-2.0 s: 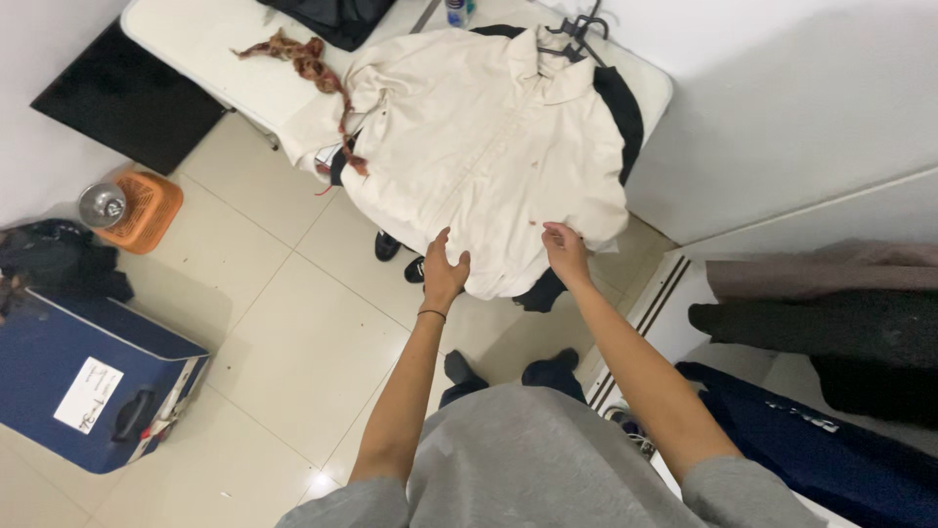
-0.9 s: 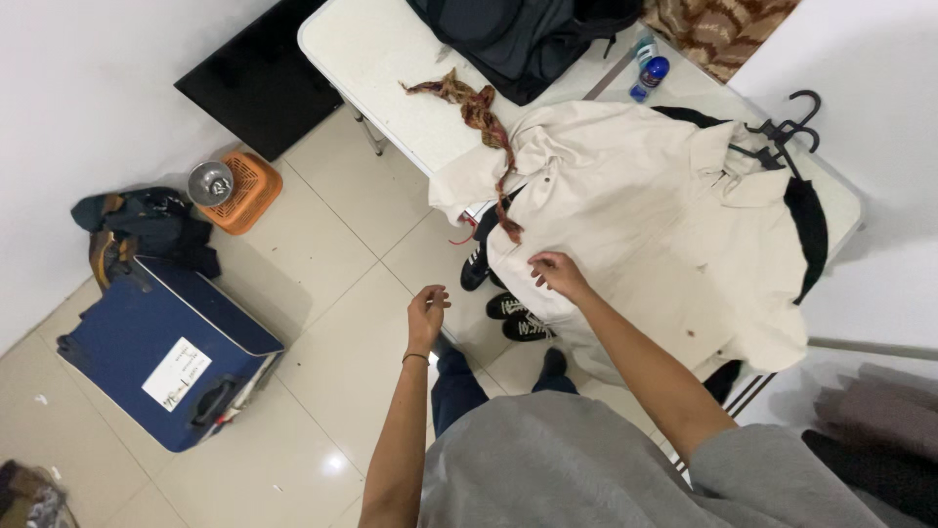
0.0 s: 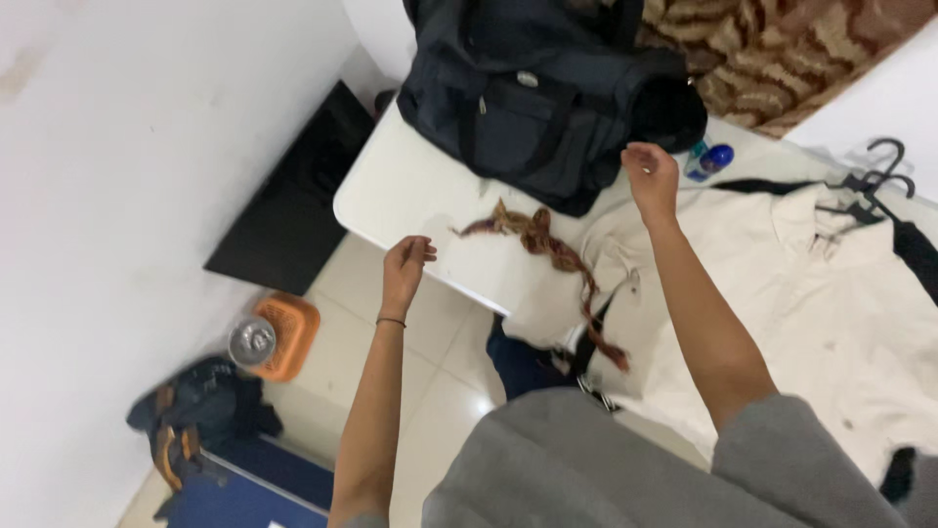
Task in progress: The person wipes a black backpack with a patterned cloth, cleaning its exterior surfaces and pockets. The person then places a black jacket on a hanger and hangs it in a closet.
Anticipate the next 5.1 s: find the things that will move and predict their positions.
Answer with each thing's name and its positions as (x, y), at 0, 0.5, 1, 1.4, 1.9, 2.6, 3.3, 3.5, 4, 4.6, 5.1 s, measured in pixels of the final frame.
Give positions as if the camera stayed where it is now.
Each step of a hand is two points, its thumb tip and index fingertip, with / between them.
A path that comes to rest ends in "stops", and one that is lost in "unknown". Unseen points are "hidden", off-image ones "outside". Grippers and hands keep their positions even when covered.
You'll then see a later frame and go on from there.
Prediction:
black duffel bag with oval badge: (535, 95) (541, 62) (549, 84) (549, 104) (518, 100) (539, 115) (530, 135) (530, 135) (529, 142) (512, 168) (520, 162)
brown and red patterned cloth: (545, 242) (545, 242) (545, 242) (545, 242) (545, 242) (545, 242) (545, 242) (545, 242) (545, 242) (583, 307) (548, 277)
left hand: (421, 243)/(432, 245) (467, 10)/outside outside outside outside (452, 33)/(435, 20) outside outside (499, 10)/outside (503, 71)/(516, 82) outside
right hand: (623, 165)/(627, 158) (632, 55)/(653, 63) (676, 118)/(673, 114) (676, 146)/(676, 138) (666, 101)/(666, 110) (627, 163)/(641, 168) (675, 114)/(687, 122) (705, 164)/(730, 158) (488, 197)/(496, 190) (533, 221)/(540, 215) (573, 269)/(571, 263)

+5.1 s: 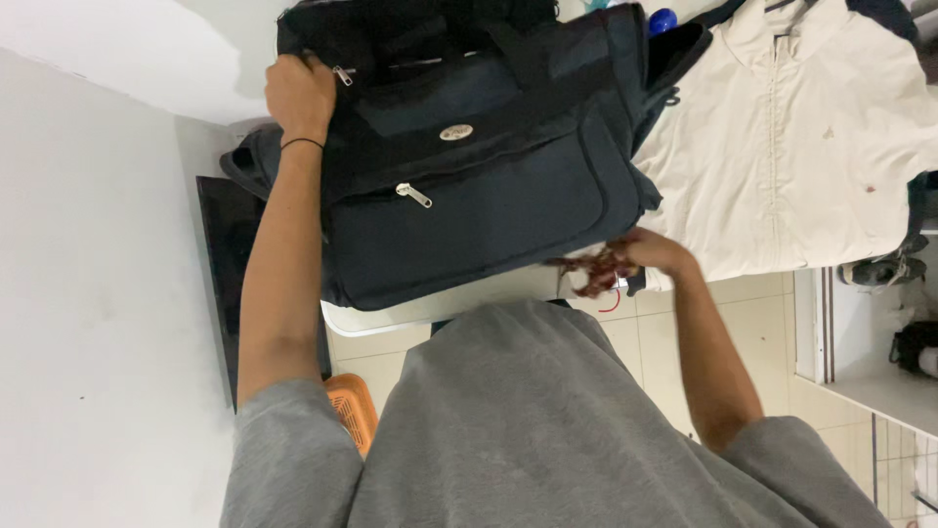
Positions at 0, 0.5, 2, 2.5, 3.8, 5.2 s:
black duffel bag with oval badge: (476, 169) (446, 159) (470, 175) (472, 173) (478, 181) (487, 208)
brown and red patterned cloth: (598, 265) (616, 156) (411, 232) (424, 236) (588, 168) (478, 184)
left hand: (309, 50)/(300, 71) (282, 42)/(277, 68) (371, 232)/(340, 205) (362, 217)/(338, 203) (370, 229)/(349, 214) (383, 189)/(369, 187)
right hand: (618, 253)/(609, 242) (683, 146)/(668, 134) (455, 246)/(419, 230) (461, 271)/(433, 249) (594, 215)/(573, 197) (479, 254)/(439, 225)

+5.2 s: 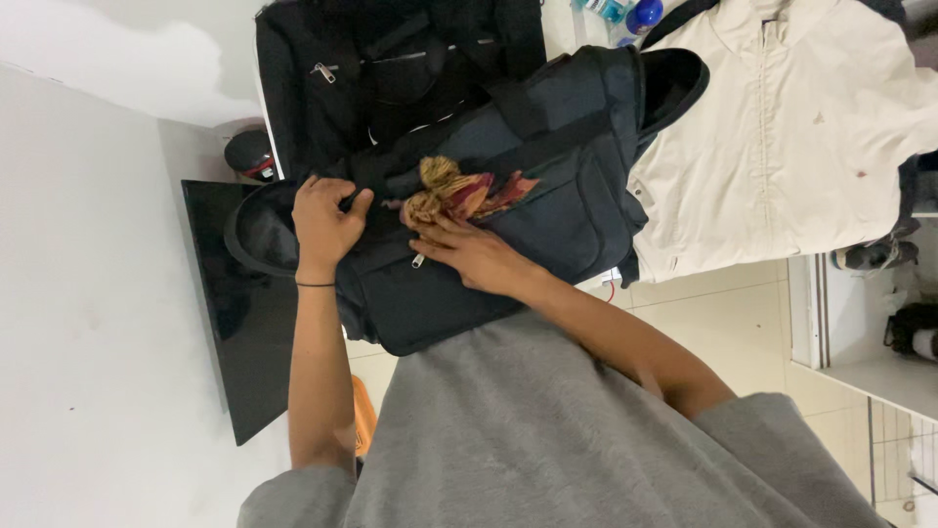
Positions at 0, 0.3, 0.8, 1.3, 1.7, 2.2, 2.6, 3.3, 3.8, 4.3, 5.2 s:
black duffel bag with oval badge: (476, 205) (469, 209) (467, 215) (461, 211) (472, 216) (468, 208) (485, 194) (481, 192) (481, 206) (493, 191) (484, 201)
brown and red patterned cloth: (457, 195) (564, 128) (504, 153) (342, 267) (335, 248) (355, 241) (397, 219) (529, 189) (496, 222) (445, 271) (423, 271)
left hand: (368, 193)/(354, 191) (364, 191)/(350, 191) (362, 193)/(349, 196) (354, 200)/(346, 201) (351, 192)/(351, 191) (362, 176)/(348, 183) (375, 165)/(364, 169) (378, 160)/(364, 162) (386, 169)/(369, 169) (398, 152)/(382, 151) (262, 253)/(270, 258)
right hand: (470, 254)/(427, 228) (561, 180)/(540, 154) (522, 179)/(503, 161) (379, 296)/(352, 291) (373, 241)/(336, 207) (384, 244)/(358, 230) (430, 228)/(411, 219) (549, 218)/(545, 207) (510, 242)/(495, 221) (481, 285)/(460, 264) (430, 299)/(410, 276)

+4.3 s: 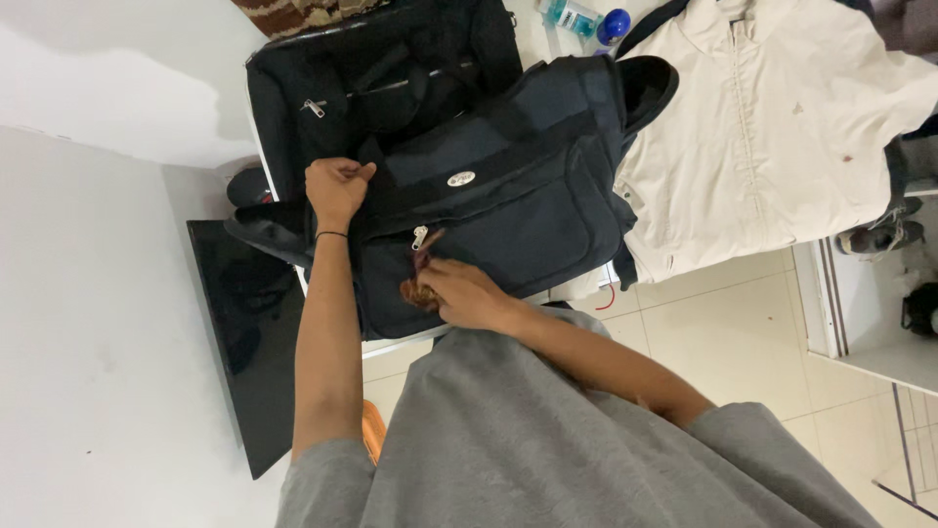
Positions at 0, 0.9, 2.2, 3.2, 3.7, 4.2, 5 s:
black duffel bag with oval badge: (469, 202) (453, 215) (344, 236) (393, 178) (387, 192) (382, 221) (336, 290)
brown and red patterned cloth: (421, 285) (398, 286) (503, 102) hidden hidden outside (441, 272)
left hand: (372, 170)/(358, 170) (245, 276)/(255, 280) (332, 397)/(308, 391) (395, 314)/(368, 326) (399, 318)/(375, 308) (345, 329)/(327, 311) (280, 243)/(246, 262)
right hand: (457, 296)/(435, 277) (407, 313)/(385, 291) (447, 117)/(457, 81) unknown

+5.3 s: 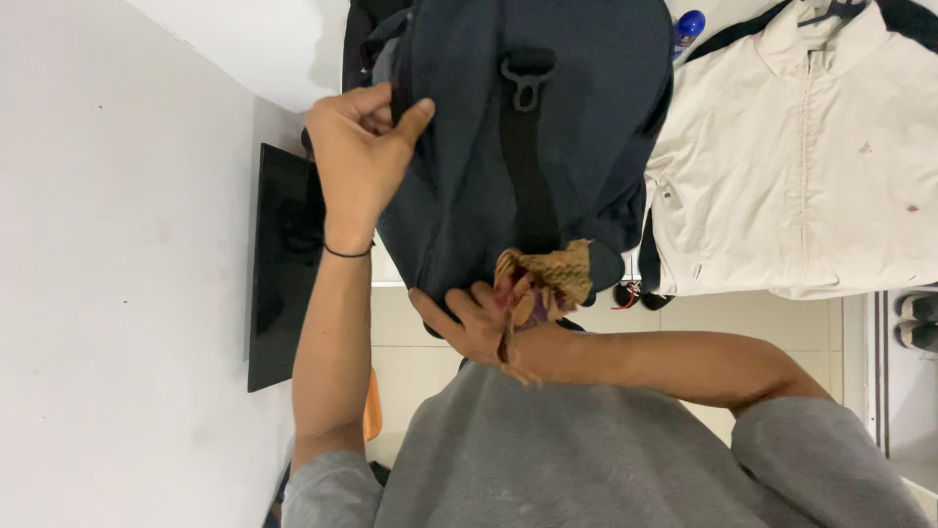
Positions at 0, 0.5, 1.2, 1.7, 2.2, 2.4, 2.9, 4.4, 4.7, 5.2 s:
black duffel bag with oval badge: (516, 154) (466, 132) (491, 137) (493, 134) (500, 146) (470, 138) (483, 141) (486, 165) (484, 169) (497, 162)
brown and red patterned cloth: (542, 282) (516, 238) (545, 222) (352, 195) (425, 133) (447, 264) (442, 275) (553, 216) (613, 188) (602, 238)
left hand: (427, 102)/(390, 128) (345, 80)/(337, 90) (372, 112)/(368, 151) (357, 132)/(363, 163) (344, 126)/(357, 148) (328, 116)/(344, 151) (348, 110)/(360, 138) (551, 39)/(518, 31) (558, 46)/(522, 41) (564, 43)/(549, 29)
right hand: (464, 341)/(415, 299) (478, 296)/(405, 298) (496, 312)/(433, 233) (418, 227)/(385, 194) (411, 152)/(382, 112) (434, 310)/(400, 286) (461, 294)/(424, 274) (570, 247)/(537, 215) (652, 211)/(623, 194) (575, 236)/(601, 248)

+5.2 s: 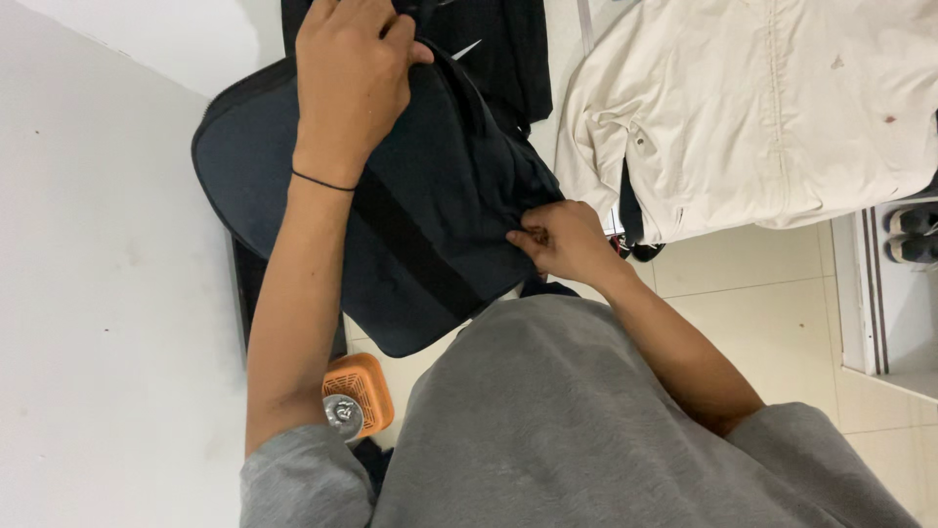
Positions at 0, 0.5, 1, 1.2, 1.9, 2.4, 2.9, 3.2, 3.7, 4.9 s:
black duffel bag with oval badge: (403, 183) (395, 208) (377, 223) (384, 203) (389, 203) (395, 189) (406, 193) (399, 194) (403, 202) (399, 203)
brown and red patterned cloth: (538, 235) (574, 243) (387, 155) (488, 274) (452, 173) (464, 196) (466, 241) (541, 207) (511, 244) (551, 182)
left hand: (432, 55)/(412, 43) (415, 92)/(379, 102) (402, 61)/(383, 72) (407, 62)/(378, 85) (416, 59)/(382, 87) (409, 178)/(399, 212) (444, 275)/(436, 313) (453, 293)/(444, 330) (473, 287)/(462, 320) (481, 270)/(477, 241)
right hand: (510, 237)/(539, 245) (540, 235)/(550, 245) (443, 200)/(416, 176) (521, 279)/(502, 265) (512, 238)/(480, 214) (494, 250)/(498, 238) (506, 244)/(504, 237) (539, 209)/(539, 213) (518, 253)/(518, 256) (573, 160)/(550, 147)

